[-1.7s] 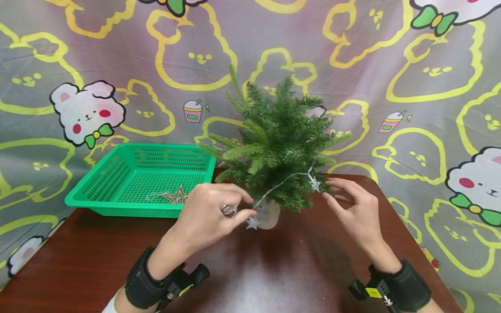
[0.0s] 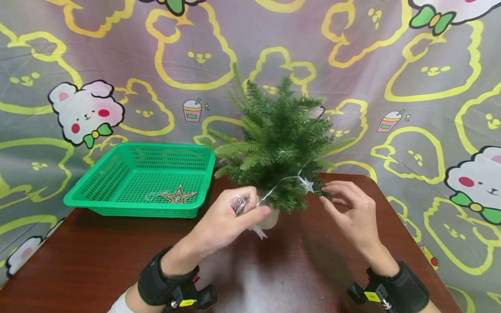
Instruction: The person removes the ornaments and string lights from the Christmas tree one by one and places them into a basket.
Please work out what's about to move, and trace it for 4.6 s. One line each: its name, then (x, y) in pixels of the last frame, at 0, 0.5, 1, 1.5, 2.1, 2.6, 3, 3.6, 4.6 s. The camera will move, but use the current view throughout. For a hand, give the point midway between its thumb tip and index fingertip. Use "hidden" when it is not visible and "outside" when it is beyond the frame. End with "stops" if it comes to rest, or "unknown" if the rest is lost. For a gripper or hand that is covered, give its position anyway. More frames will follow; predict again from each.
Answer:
star string lights: (255, 202) (256, 191) (250, 184) (242, 178) (240, 188) (244, 192) (250, 191) (258, 193) (266, 191)
left hand: (257, 214) (266, 191) (244, 186) (233, 175) (232, 190) (240, 185) (257, 178) (262, 193) (265, 186)
right hand: (323, 195) (318, 204) (309, 213) (306, 214) (303, 215) (300, 217) (295, 223) (290, 225) (321, 206)

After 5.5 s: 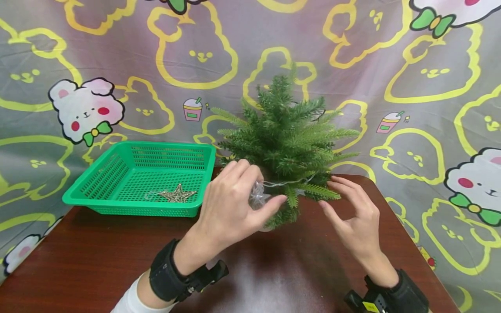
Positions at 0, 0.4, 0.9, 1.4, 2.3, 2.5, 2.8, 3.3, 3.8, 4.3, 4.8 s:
star string lights: (260, 191) (259, 186) (253, 185) (249, 187) (257, 193) (262, 198) (259, 191) (256, 194) (249, 191) (249, 185) (251, 186)
left hand: (271, 195) (263, 186) (264, 188) (259, 184) (268, 176) (274, 176) (270, 184) (266, 190) (267, 186) (265, 187) (265, 182)
right hand: (324, 192) (325, 193) (324, 196) (321, 201) (316, 206) (315, 207) (314, 208) (307, 218) (315, 215) (352, 190) (343, 189)

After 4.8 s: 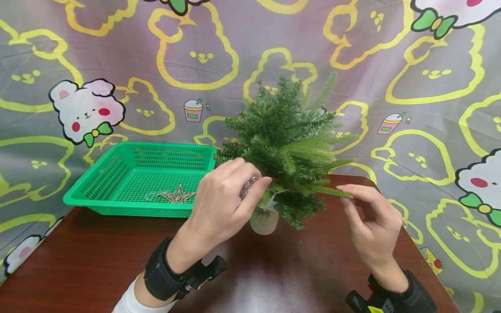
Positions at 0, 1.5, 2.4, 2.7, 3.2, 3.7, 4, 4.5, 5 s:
star string lights: (250, 188) (243, 211) (248, 218) (246, 224) (250, 229) (248, 220) (243, 211) (232, 209) (232, 208)
left hand: (265, 184) (251, 201) (253, 213) (253, 229) (241, 230) (254, 217) (253, 212) (243, 205) (231, 209)
right hand: (344, 191) (312, 212) (336, 187) (335, 174) (331, 166) (329, 168) (329, 173) (327, 178) (324, 181)

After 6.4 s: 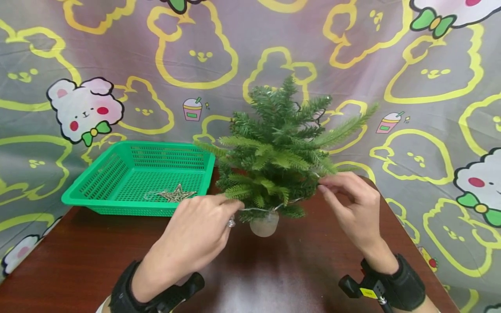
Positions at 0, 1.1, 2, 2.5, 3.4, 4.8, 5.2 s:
star string lights: (238, 216) (240, 219) (263, 212) (267, 210) (271, 208) (266, 207) (267, 202)
left hand: (231, 214) (245, 221) (248, 210) (263, 215) (262, 218) (249, 211) (256, 200)
right hand: (321, 184) (313, 189) (310, 193) (304, 198) (351, 162) (329, 175) (329, 180)

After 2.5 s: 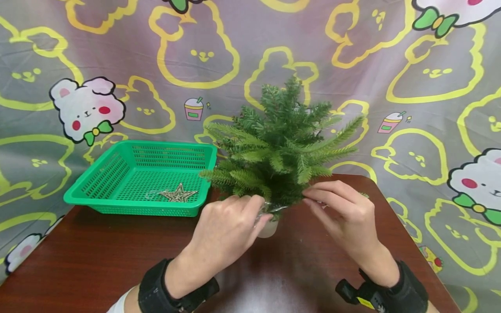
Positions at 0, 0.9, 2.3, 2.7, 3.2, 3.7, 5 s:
star string lights: (268, 210) (272, 208) (267, 207) (268, 202) (265, 198) (260, 200) (267, 209)
left hand: (264, 215) (263, 217) (251, 211) (257, 200) (250, 193) (256, 204) (249, 203)
right hand: (306, 197) (352, 162) (330, 175) (330, 180) (330, 186) (329, 192) (326, 201)

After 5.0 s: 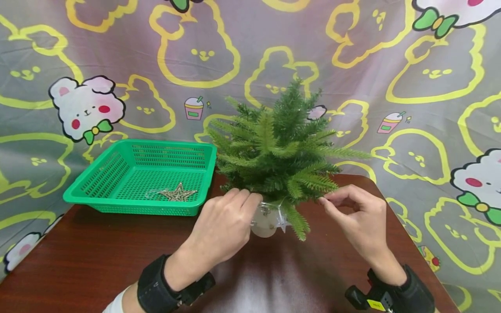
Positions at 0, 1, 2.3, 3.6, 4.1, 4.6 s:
star string lights: (267, 209) (268, 208) (255, 209) (233, 206) (226, 197) (228, 186)
left hand: (249, 202) (257, 208) (257, 211) (249, 196) (246, 193) (254, 190)
right hand: (325, 200) (318, 206) (327, 158) (330, 174) stops

